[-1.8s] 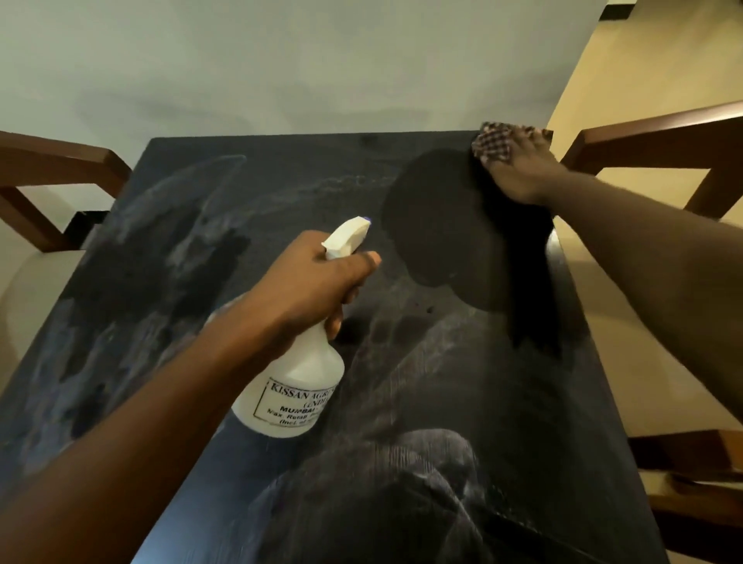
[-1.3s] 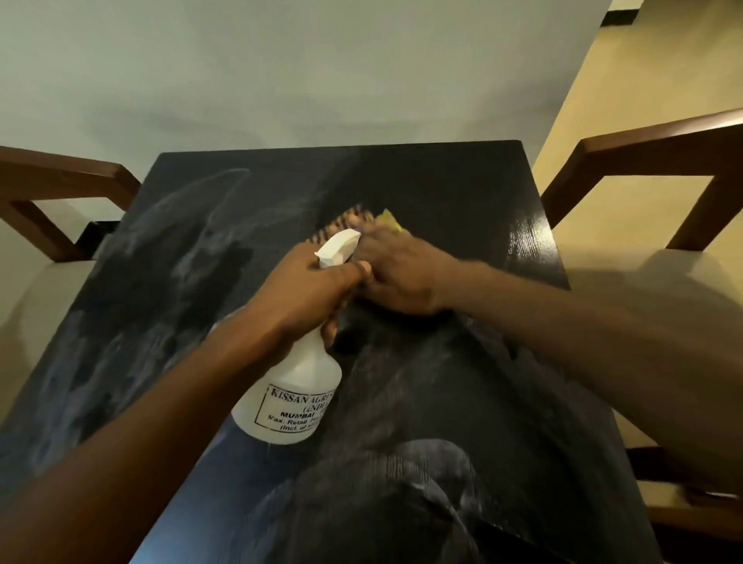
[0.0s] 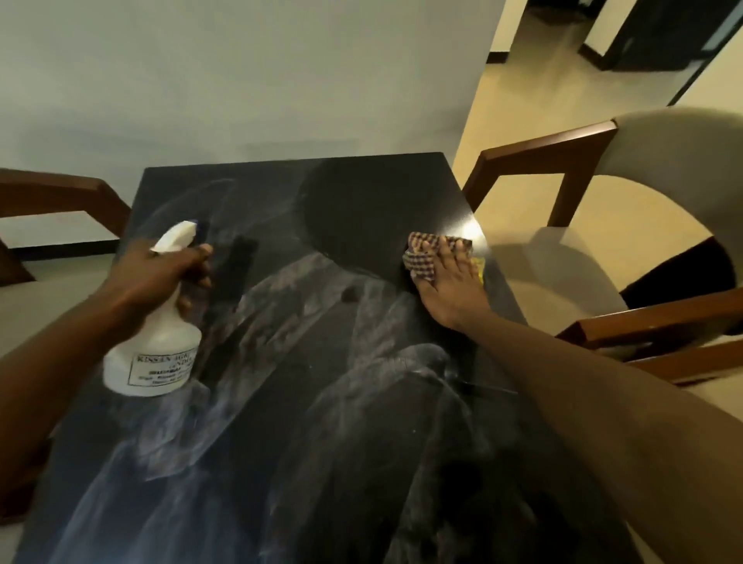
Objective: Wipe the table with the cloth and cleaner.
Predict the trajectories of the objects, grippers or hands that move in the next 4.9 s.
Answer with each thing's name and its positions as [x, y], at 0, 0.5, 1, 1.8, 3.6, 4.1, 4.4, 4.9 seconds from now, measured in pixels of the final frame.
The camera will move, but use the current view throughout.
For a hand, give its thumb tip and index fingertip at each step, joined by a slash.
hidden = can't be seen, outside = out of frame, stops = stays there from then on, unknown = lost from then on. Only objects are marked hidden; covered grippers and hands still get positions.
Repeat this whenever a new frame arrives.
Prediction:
white spray bottle: [160, 328] [158, 338] [158, 335] [156, 339] [147, 339] [141, 339] [123, 363] [87, 412]
checkered cloth: [441, 257] [359, 217] [288, 262] [178, 243] [197, 171] [135, 200] [197, 214] [303, 237]
left hand: [207, 247]/[206, 260] [207, 258]/[206, 280] [196, 254]/[194, 268] [184, 250]/[184, 259] [152, 244]/[143, 257] [149, 248]/[133, 261] unknown
right hand: [417, 271]/[429, 242] [330, 226]/[350, 206] [286, 291]/[280, 256] [173, 296]/[166, 273] [174, 185]/[187, 159] [130, 221]/[131, 186] unknown

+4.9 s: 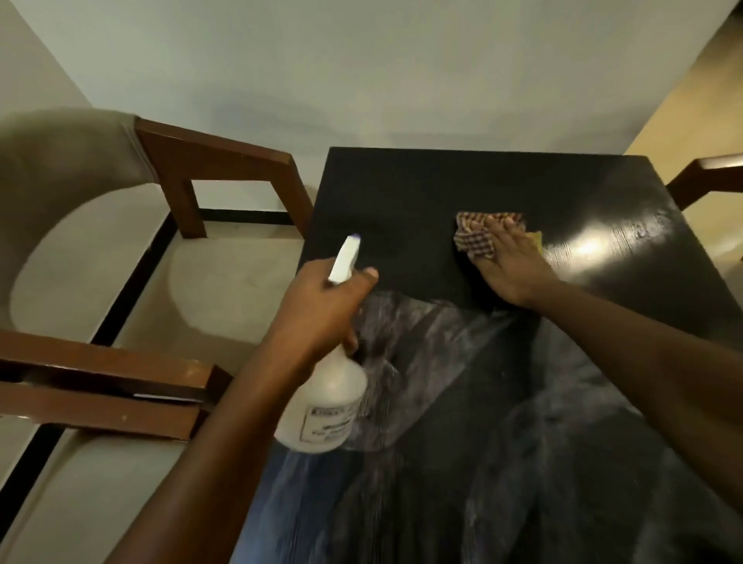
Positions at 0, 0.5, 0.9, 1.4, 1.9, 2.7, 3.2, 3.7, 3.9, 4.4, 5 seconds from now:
white spray bottle: [329, 374] outside outside [245, 562] [202, 536] outside outside outside outside outside outside
checkered cloth: [492, 234] [487, 335] [455, 277] [486, 356] [365, 272] [366, 257] [307, 404] [500, 314] [445, 305] [644, 417] [524, 310]
left hand: [370, 268]/[365, 283] [356, 417]/[334, 467] [334, 430]/[314, 480] [327, 398]/[311, 439] [281, 388]/[263, 428] [250, 416]/[234, 444] [261, 429]/[256, 461] [380, 464]/[360, 507] [424, 465]/[404, 509] [557, 478]/[533, 520] [555, 486]/[532, 525]
right hand: [471, 254]/[479, 226] [482, 373]/[469, 322] [429, 297]/[439, 259] [482, 397]/[468, 341] [342, 297]/[350, 259] [344, 279]/[353, 246] [299, 461]/[275, 405] [478, 341]/[483, 296] [427, 339]/[430, 294] [645, 466]/[626, 398] [511, 345]/[505, 298]

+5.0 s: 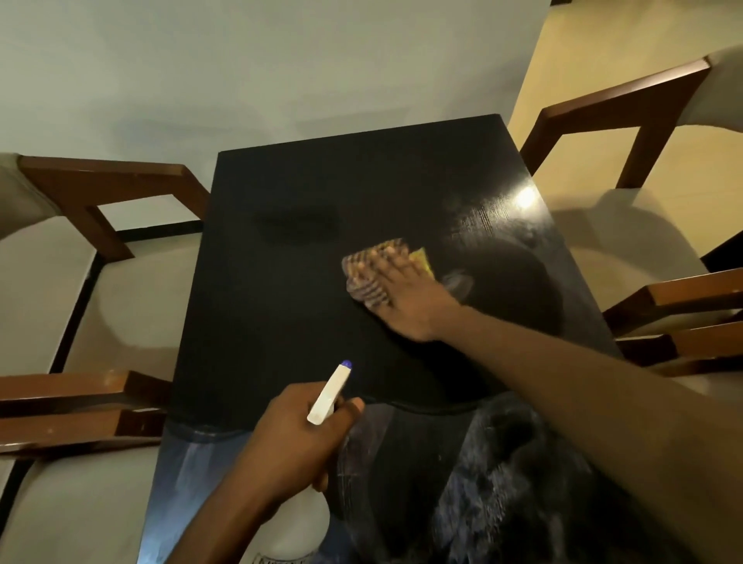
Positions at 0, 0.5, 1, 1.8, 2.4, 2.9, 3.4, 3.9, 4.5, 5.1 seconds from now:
white spray bottle: [300, 512] [332, 514] [376, 510] [382, 512] [298, 505] [186, 515] outside outside outside outside
checkered cloth: [381, 270] [521, 276] [439, 345] [451, 242] [535, 287] [306, 219] [280, 416] [507, 278] [345, 442] [512, 354]
left hand: [359, 395]/[347, 426] [390, 403]/[379, 424] [437, 402]/[420, 427] [433, 397]/[418, 425] [348, 391]/[332, 421] [237, 400]/[226, 426] [236, 453]/[223, 482] [257, 478]/[245, 502] outside outside
right hand: [372, 300]/[368, 262] [510, 302]/[507, 260] [448, 388]/[426, 341] [435, 268]/[437, 233] [528, 318]/[527, 269] [284, 245]/[298, 214] [280, 466]/[250, 429] [480, 296]/[497, 264] [362, 494]/[332, 448] [493, 389]/[492, 340]

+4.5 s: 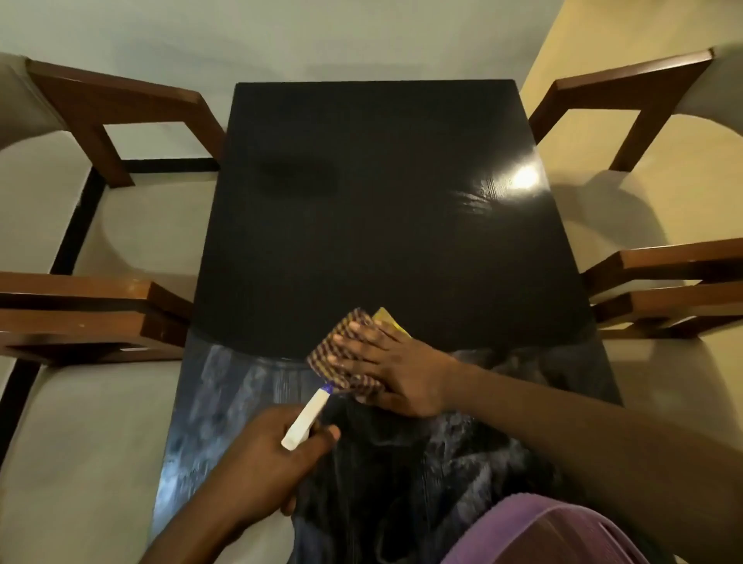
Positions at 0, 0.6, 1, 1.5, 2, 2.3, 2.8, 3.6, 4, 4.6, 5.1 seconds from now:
white spray bottle: [267, 533] [317, 563] [361, 562] outside outside outside outside outside outside outside outside
checkered cloth: [352, 351] [499, 293] [502, 400] [545, 270] [548, 417] [549, 321] [301, 373] [332, 299] [185, 507] [276, 300] [152, 455]
left hand: [332, 426]/[302, 451] [400, 457]/[374, 481] [444, 462]/[415, 478] [445, 477]/[420, 499] [393, 496]/[366, 531] [346, 526]/outside outside outside outside outside outside
right hand: [364, 391]/[340, 355] [480, 320]/[483, 281] [516, 444]/[486, 399] [525, 294]/[530, 258] [564, 463]/[532, 414] [541, 352]/[533, 305] [303, 420]/[283, 371] [306, 328]/[318, 287] [202, 561]/[167, 516] [262, 331]/[265, 289] [151, 503]/[135, 448]

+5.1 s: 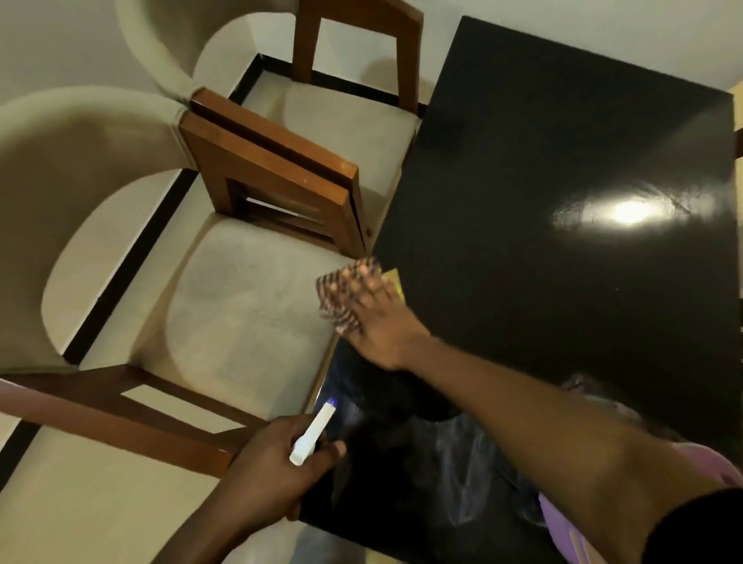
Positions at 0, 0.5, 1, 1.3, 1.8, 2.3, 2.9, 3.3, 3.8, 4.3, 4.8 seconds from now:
white spray bottle: [273, 535] outside outside outside outside outside outside outside outside outside outside
checkered cloth: [353, 294] [436, 348] [389, 406] [454, 436] [476, 372] [460, 527] [319, 432] [379, 534] [375, 488] outside outside
left hand: [340, 441]/[307, 458] [337, 492]/[297, 519] [365, 511]/[334, 526] [391, 511]/[357, 527] [377, 546]/outside outside outside outside outside outside outside
right hand: [346, 327]/[340, 284] [429, 385]/[427, 340] [368, 443]/[376, 391] [426, 467]/[449, 418] [442, 388]/[470, 353] outside/[451, 507] [301, 481]/[298, 420] outside/[366, 530] [359, 536]/[341, 478] outside [733, 525]/[726, 511]

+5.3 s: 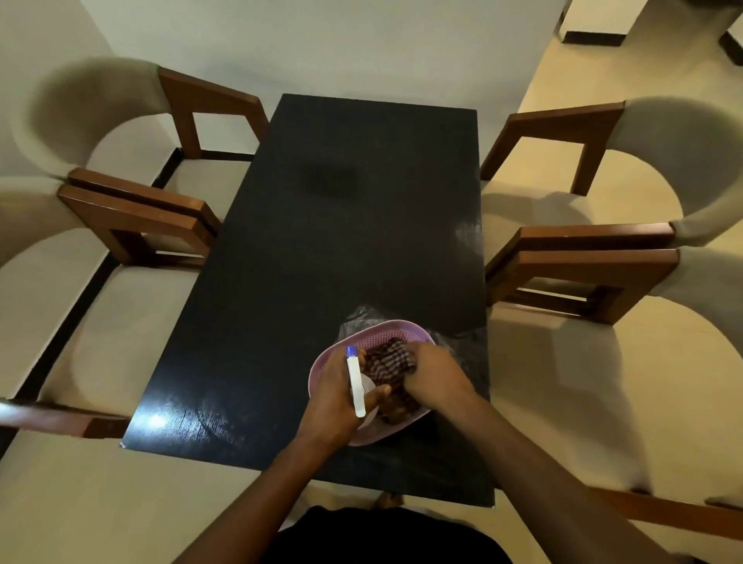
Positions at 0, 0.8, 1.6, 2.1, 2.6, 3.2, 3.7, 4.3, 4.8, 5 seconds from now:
white spray bottle: [361, 393] [346, 398] [130, 395] [102, 404] [114, 403] [150, 360] [338, 467] [336, 497] stops
checkered cloth: [392, 374] [390, 379] [189, 372] [162, 378] [162, 366] [271, 313] [483, 325] [447, 419] [467, 310] [456, 351]
purple plastic basket: [374, 381] [374, 379] [171, 375] [160, 383] stops
left hand: [391, 387]/[361, 348] [310, 416]/[316, 408] [105, 407]/[109, 407] [101, 419]/[80, 365] [131, 392]/[110, 357] [173, 315]/[165, 295] [406, 402]/[392, 421] [396, 431]/[378, 448] [390, 416]/[376, 438] [392, 417]/[376, 438]
right hand: [408, 369]/[401, 353] [428, 353]/[424, 340] [222, 349]/[214, 339] [172, 365]/[173, 344] [154, 367]/[178, 330] [296, 320]/[280, 285] [482, 310]/[498, 298] [439, 460]/[429, 416] [469, 332]/[474, 304] [446, 385]/[443, 353]

